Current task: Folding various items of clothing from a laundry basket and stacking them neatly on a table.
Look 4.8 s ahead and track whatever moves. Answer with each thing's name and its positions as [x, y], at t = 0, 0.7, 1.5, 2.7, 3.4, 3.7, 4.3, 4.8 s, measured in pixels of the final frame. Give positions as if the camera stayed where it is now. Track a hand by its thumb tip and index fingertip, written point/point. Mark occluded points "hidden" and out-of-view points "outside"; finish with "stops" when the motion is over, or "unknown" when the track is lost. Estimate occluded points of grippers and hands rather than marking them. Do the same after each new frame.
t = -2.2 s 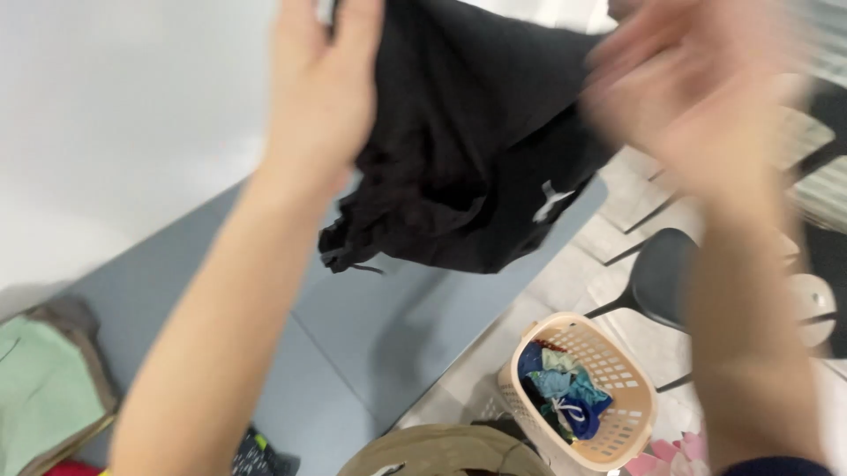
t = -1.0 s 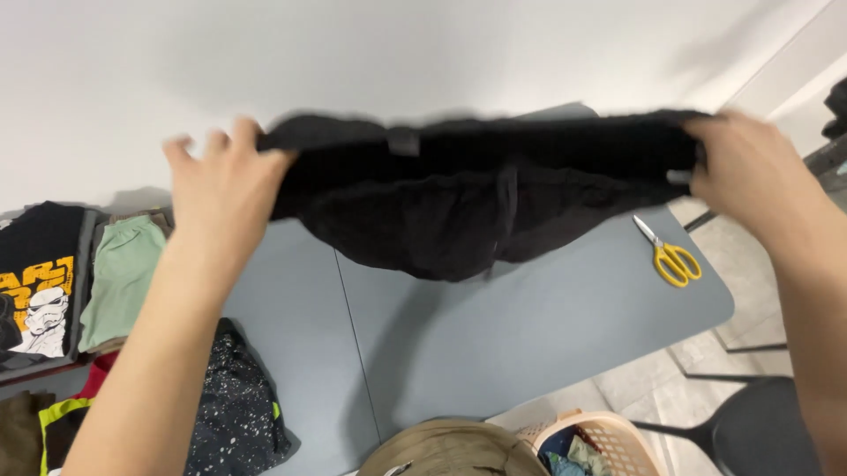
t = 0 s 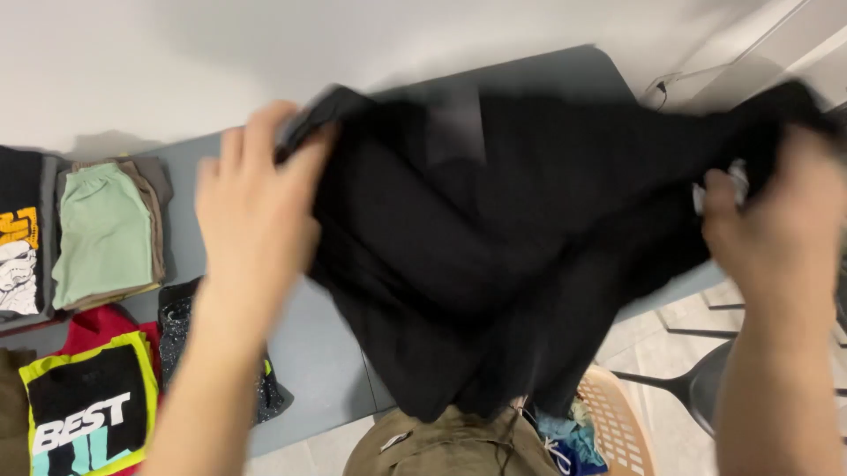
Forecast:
black shorts: [510, 238] [466, 215] [470, 253] [480, 197] [481, 224] [482, 244] [477, 224] [503, 211]
left hand: [298, 188]/[317, 153] [276, 224]/[294, 139] [203, 223]/[298, 151] [279, 205]/[297, 147] [274, 233]/[308, 196] [294, 243]/[325, 193] [304, 224]/[322, 174] [299, 201]/[260, 205]
right hand: [696, 205]/[730, 179] [655, 265]/[655, 243] [734, 242]/[677, 200] [662, 219]/[651, 168] [671, 238]/[656, 180] [642, 227]/[638, 174] [629, 231]/[640, 189] [748, 160]/[789, 160]

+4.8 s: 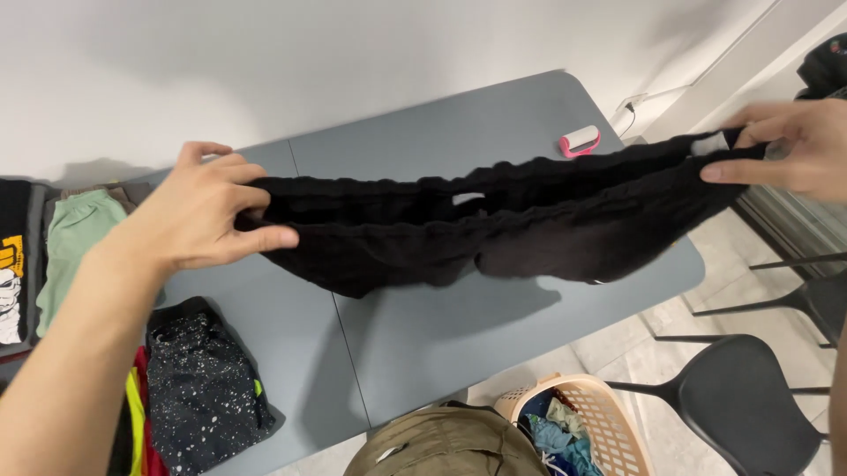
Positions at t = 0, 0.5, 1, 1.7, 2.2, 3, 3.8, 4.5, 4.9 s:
black shorts: [483, 225] [489, 222] [464, 207] [468, 265] [451, 249] [448, 290] [429, 231] [429, 287] [434, 310]
left hand: [289, 222]/[251, 228] [233, 185]/[231, 179] [453, 215]/[450, 197] [434, 234]/[453, 184] [453, 238]/[415, 229] [417, 250]/[406, 254] [342, 271]/[336, 282] [363, 356]/[340, 349] [365, 333]/[368, 308]
right hand: [702, 170]/[738, 170] [747, 186]/[764, 170] [489, 208]/[505, 178] [529, 217]/[523, 128] [512, 223]/[519, 156] [515, 305]/[506, 285] [537, 220]/[536, 232] [520, 306]/[524, 295] [481, 278]/[477, 262]

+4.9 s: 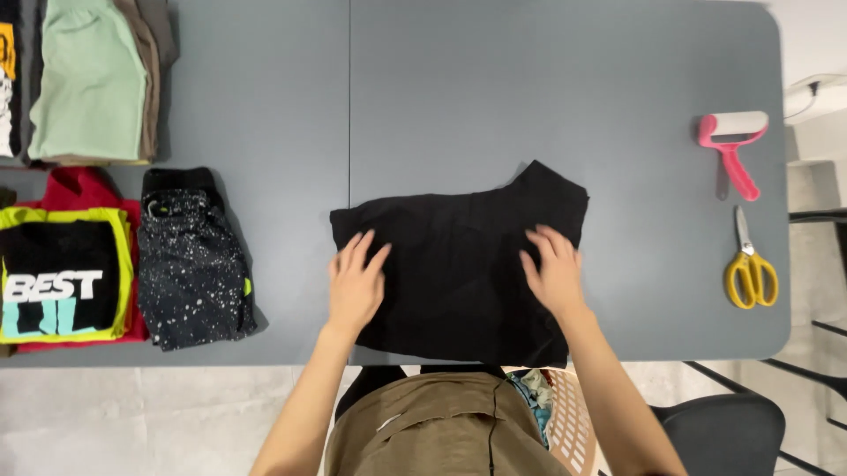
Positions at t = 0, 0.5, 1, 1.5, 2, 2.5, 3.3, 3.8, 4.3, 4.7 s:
black shorts: [457, 271] [452, 264] [460, 258] [391, 266] [397, 239] [392, 267] [110, 455] outside outside outside
left hand: [374, 273]/[386, 248] [506, 326]/[512, 312] [538, 319]/[583, 322] [350, 334]/[345, 335] [355, 309]/[334, 290] [367, 360]/[370, 350] outside outside outside outside
right hand: [524, 259]/[528, 239] [553, 189]/[574, 162] [566, 184]/[573, 168] [354, 164]/[358, 159] [353, 274]/[349, 250] [389, 360]/[374, 327] [67, 449]/outside outside outside outside

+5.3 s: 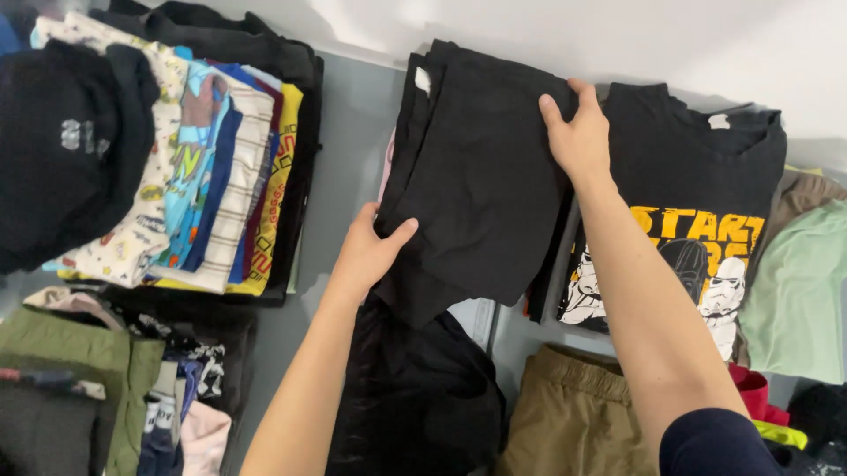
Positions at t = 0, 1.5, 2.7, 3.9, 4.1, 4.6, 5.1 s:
left hand: [412, 222]/[397, 213] [386, 294]/[417, 278] [390, 271]/[410, 251] [523, 165]/[542, 127] [552, 195]/[557, 149] unknown
right hand: [548, 97]/[571, 78] [455, 225]/[441, 203] [505, 288]/[487, 261] [497, 303]/[509, 262] outside/[507, 460] outside outside

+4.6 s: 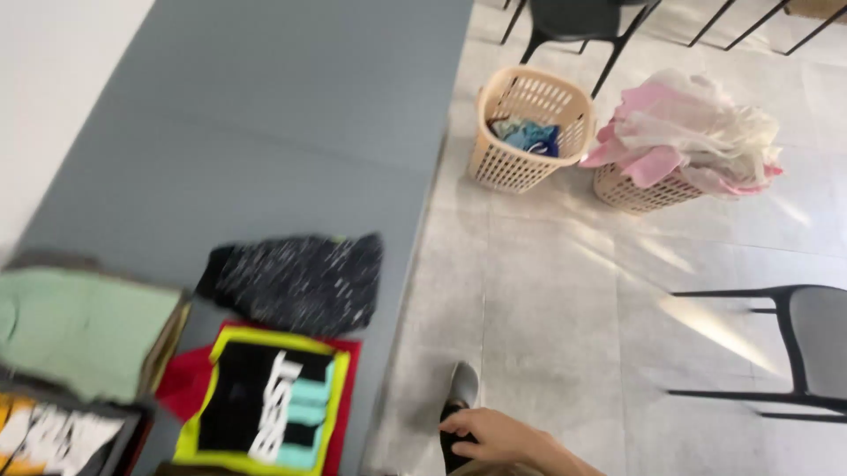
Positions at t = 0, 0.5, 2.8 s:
dark blue shirt: hidden [525, 90] [513, 54]
right hand: [457, 444]/[440, 427] [551, 287]/[541, 278] [523, 116]/[529, 110]

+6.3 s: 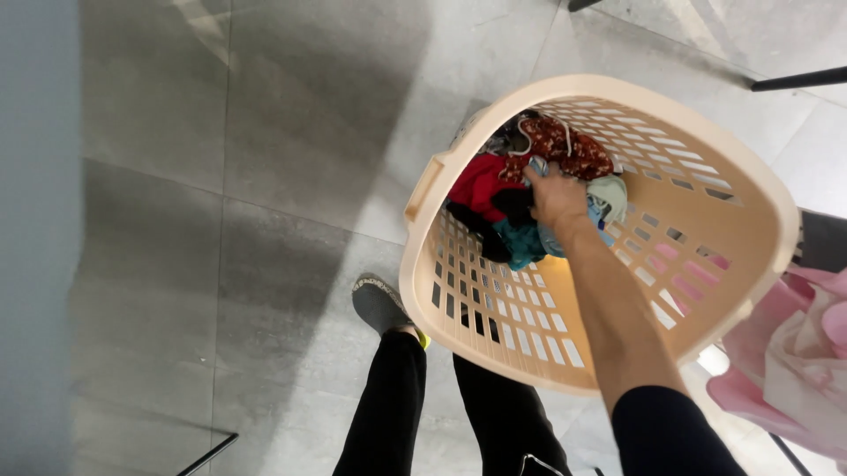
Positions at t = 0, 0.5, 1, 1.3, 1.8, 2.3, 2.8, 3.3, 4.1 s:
bunch of red, light blue and floral clothes: [529, 192] [645, 331] outside outside [793, 442] outside hidden hidden hidden
royal blue garment with white trim: hidden [562, 347] [633, 376] [567, 395] [567, 389] [521, 254] [521, 254] [521, 254] hidden
right hand: [533, 212]/[525, 171] [651, 372]/[683, 324] outside/[794, 466] [676, 452]/[694, 439] [686, 422]/[690, 391] outside/[773, 416] outside unknown

